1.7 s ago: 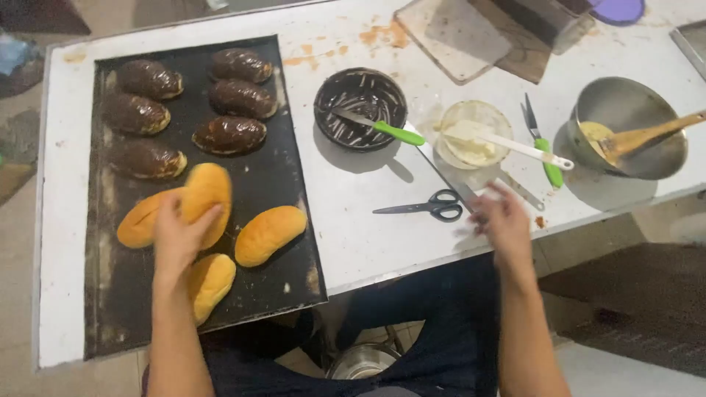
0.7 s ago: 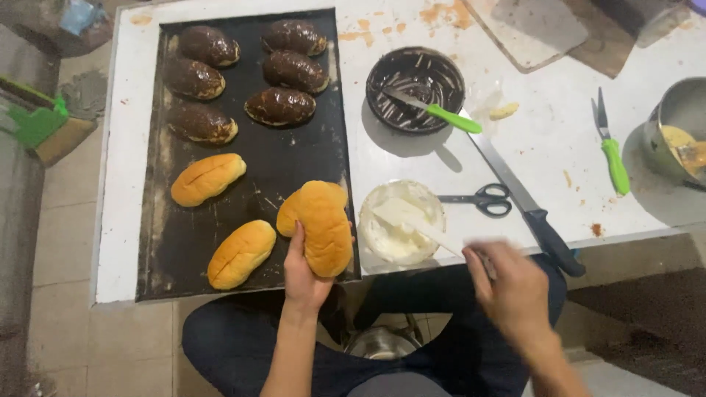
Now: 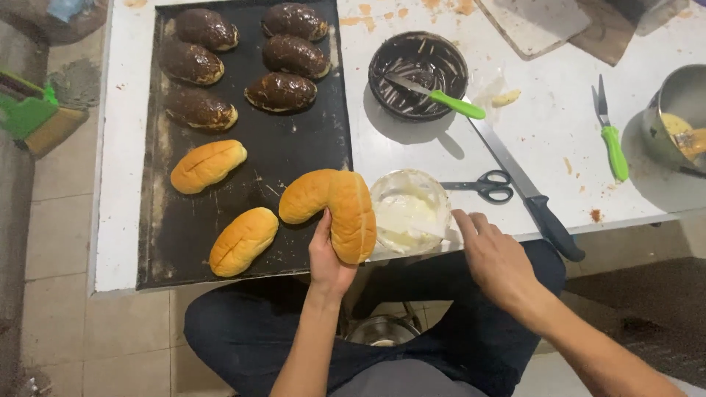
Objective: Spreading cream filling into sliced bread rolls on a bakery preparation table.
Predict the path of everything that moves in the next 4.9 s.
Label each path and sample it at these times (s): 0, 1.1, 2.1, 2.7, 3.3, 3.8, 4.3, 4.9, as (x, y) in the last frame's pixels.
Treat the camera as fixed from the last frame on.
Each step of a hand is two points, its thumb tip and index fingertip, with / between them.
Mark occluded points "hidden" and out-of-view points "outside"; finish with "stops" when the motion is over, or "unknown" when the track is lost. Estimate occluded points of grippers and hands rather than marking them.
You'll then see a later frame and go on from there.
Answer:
golden bread roll: (352, 217) (340, 198) (358, 218) (329, 212) (383, 222) (366, 225) (382, 243) (373, 236)
white plastic spatula: (439, 228) (407, 224) (451, 215) (438, 230) (426, 226) (411, 264) (420, 232) (417, 226)
left hand: (323, 208)/(341, 193) (316, 198)/(333, 180) (337, 209)/(348, 191) (303, 211)/(314, 193) (362, 204)/(358, 217) (351, 209)/(340, 227) (364, 219)/(361, 231) (361, 223)/(352, 234)
right hand: (470, 247)/(457, 213) (431, 269)/(420, 237) (489, 218)/(476, 216) (476, 241)/(458, 231) (467, 233)/(454, 223) (466, 253)/(448, 251) (468, 236)/(457, 233) (465, 232)/(454, 227)

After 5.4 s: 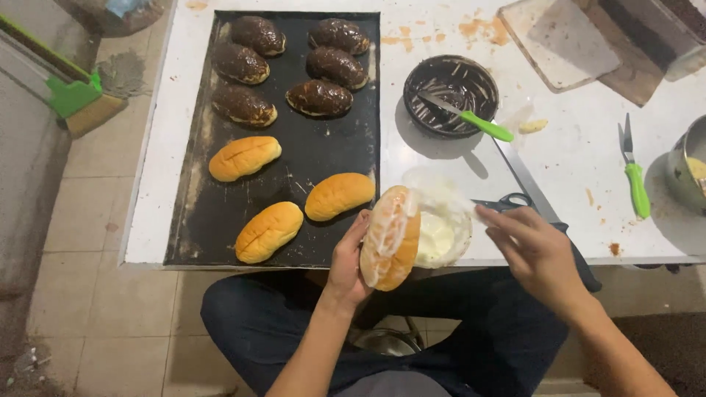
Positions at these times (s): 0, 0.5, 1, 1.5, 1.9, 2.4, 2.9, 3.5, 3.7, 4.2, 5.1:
golden bread roll: (390, 237) (383, 220) (361, 208) (365, 219) (355, 223) (370, 238) (377, 214) (403, 245) (405, 246) (394, 232) (390, 245)
white plastic spatula: (459, 203) (438, 235) (427, 274) (420, 273) (456, 232) (441, 242) (428, 277) (447, 216) (445, 217) (427, 279) (451, 204)
left hand: (371, 218)/(372, 232) (359, 205)/(391, 192) (338, 198)/(359, 178) (341, 204)/(369, 184) (329, 220)/(345, 205) (345, 229)/(363, 219) (361, 212)/(381, 199) (382, 221)/(414, 212) (385, 224)/(414, 216) (376, 216)/(390, 213) (381, 237)/(377, 242)
right hand: (492, 236)/(481, 208) (485, 264)/(467, 239) (467, 290)/(452, 278) (441, 299)/(435, 278) (493, 240)/(478, 233) (465, 244)/(458, 240) (456, 296)/(447, 284) (460, 258)/(460, 232) (459, 259)/(461, 234) (460, 302)/(447, 286) (495, 236)/(475, 212)

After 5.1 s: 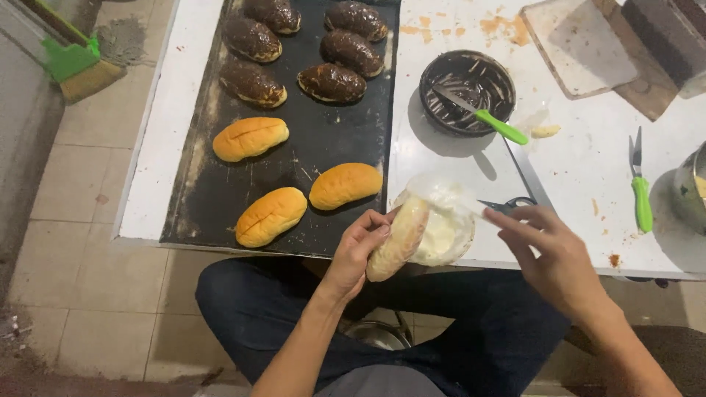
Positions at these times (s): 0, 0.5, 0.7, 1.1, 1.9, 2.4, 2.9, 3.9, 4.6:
golden bread roll: (399, 238) (391, 207) (360, 206) (221, 195) (226, 190) stops
golden bread roll: (250, 138) (250, 138) (250, 138) (250, 138) (257, 135) (303, 172) (360, 202) (381, 181) (384, 223)
white plastic spatula: (463, 202) (432, 257) (449, 256) (469, 241) (471, 229) (467, 234) (459, 237) (399, 264) (459, 235)
left hand: (389, 229)/(385, 234) (363, 204)/(362, 204) (332, 197)/(343, 189) (172, 180)/(204, 184) (263, 137)/(245, 121) (301, 168)/(274, 155) (326, 202)/(355, 185) (351, 179)/(379, 163) (357, 219)/(371, 203)
right hand: (505, 237)/(488, 212) (480, 277)/(454, 259) (508, 280)/(484, 263) (496, 269)/(492, 248) (521, 256)/(498, 234) (493, 230)/(491, 237) (486, 258)/(470, 242) (432, 320)/(423, 285) (477, 234)/(486, 238)

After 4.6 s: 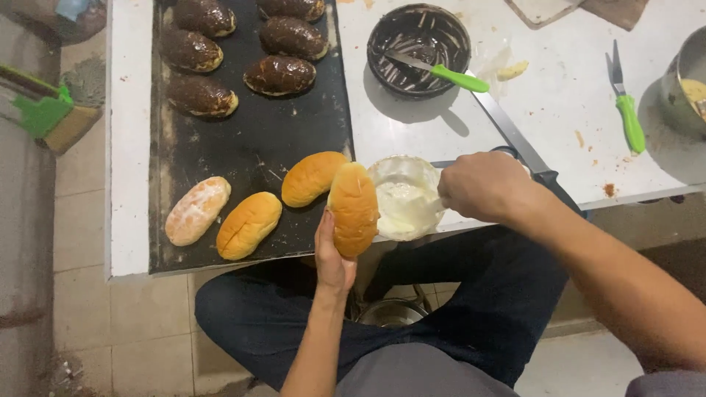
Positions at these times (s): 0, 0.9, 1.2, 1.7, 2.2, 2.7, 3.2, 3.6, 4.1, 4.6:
golden bread roll: (353, 211) (366, 197) (374, 208) (365, 209) (363, 214) (373, 209) (380, 221) (364, 201) (355, 209) (346, 185)
white plastic spatula: (435, 204) (414, 228) (424, 204) (410, 233) (416, 198) (413, 228) (428, 181) (404, 232) (427, 172) (397, 238)
left hand: (327, 212)/(340, 192) (341, 197)/(342, 206) (355, 198)/(353, 205) (350, 202)/(341, 214) (353, 205)/(347, 217) (349, 195)/(370, 179) (363, 208)/(359, 212) (343, 196)/(343, 201) (334, 192)/(353, 184) (321, 184)/(349, 161)
right hand: (452, 199)/(462, 201) (455, 243)/(436, 231) (467, 230)/(448, 211) (456, 240)/(435, 235) (463, 209)/(440, 209) (456, 235)/(443, 233) (468, 206)/(450, 189) (455, 239)/(431, 231) (456, 199)/(443, 183) (435, 255)/(415, 245)

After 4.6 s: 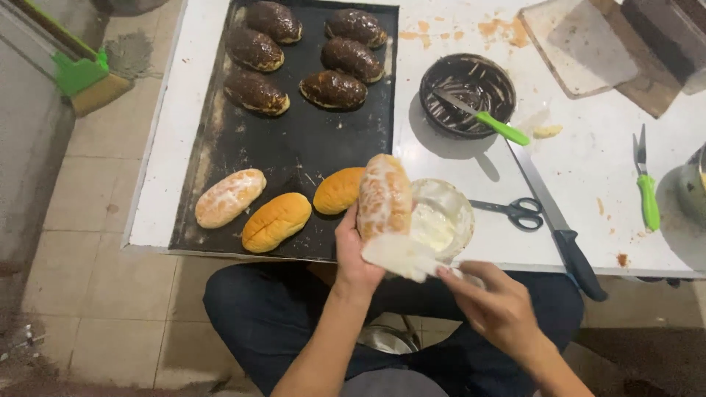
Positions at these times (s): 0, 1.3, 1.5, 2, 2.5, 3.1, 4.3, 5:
golden bread roll: (385, 203) (401, 252) (400, 253) (381, 242) (353, 219) (318, 135) stops
golden bread roll: (342, 190) (342, 190) (342, 190) (342, 190) (342, 190) (342, 190) (376, 229) (380, 208)
white plastic spatula: (425, 264) (441, 232) (446, 236) (433, 259) (425, 276) (473, 247) (461, 238) (436, 230)
left hand: (361, 197)/(389, 181) (378, 237)/(402, 219) (381, 246)/(380, 249) (371, 238)/(362, 244) (332, 212)/(335, 208) (297, 164)/(278, 155) (340, 218)/(373, 212) (356, 202)/(376, 187)
right hand: (458, 287)/(443, 273) (452, 269)/(452, 243) (471, 268)/(464, 244) (479, 282)/(459, 265) (470, 299)/(444, 280) (494, 279)/(493, 252) (479, 233)/(480, 233) (455, 281)/(449, 250)

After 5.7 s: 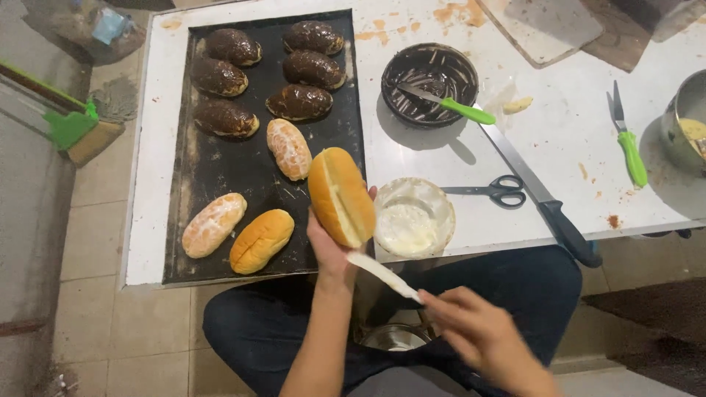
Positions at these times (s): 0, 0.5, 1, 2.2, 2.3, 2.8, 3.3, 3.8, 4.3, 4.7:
golden bread roll: (341, 197) (366, 236) (353, 233) (386, 230) (382, 225) (380, 234) (387, 245) (381, 242) (380, 236) (386, 236)
white plastic spatula: (397, 286) (443, 226) (431, 232) (432, 226) (424, 259) (428, 268) (441, 218) (433, 232) (426, 275) (424, 237)
left hand: (314, 197)/(339, 173) (348, 229)/(360, 213) (324, 231)/(341, 213) (365, 218)/(391, 203) (359, 218)/(383, 207) (356, 222)/(388, 211) (365, 231)/(388, 223) (364, 232)/(384, 212) (357, 227)/(384, 212) (361, 223)/(390, 208)
right hand: (442, 325)/(420, 296) (474, 220)/(477, 228) (456, 231)/(451, 228) (480, 242)/(458, 235) (470, 276)/(449, 262) (473, 271)/(457, 271) (480, 249)/(467, 226) (475, 263)/(456, 237) (479, 284)/(451, 274) (475, 258)/(445, 234)

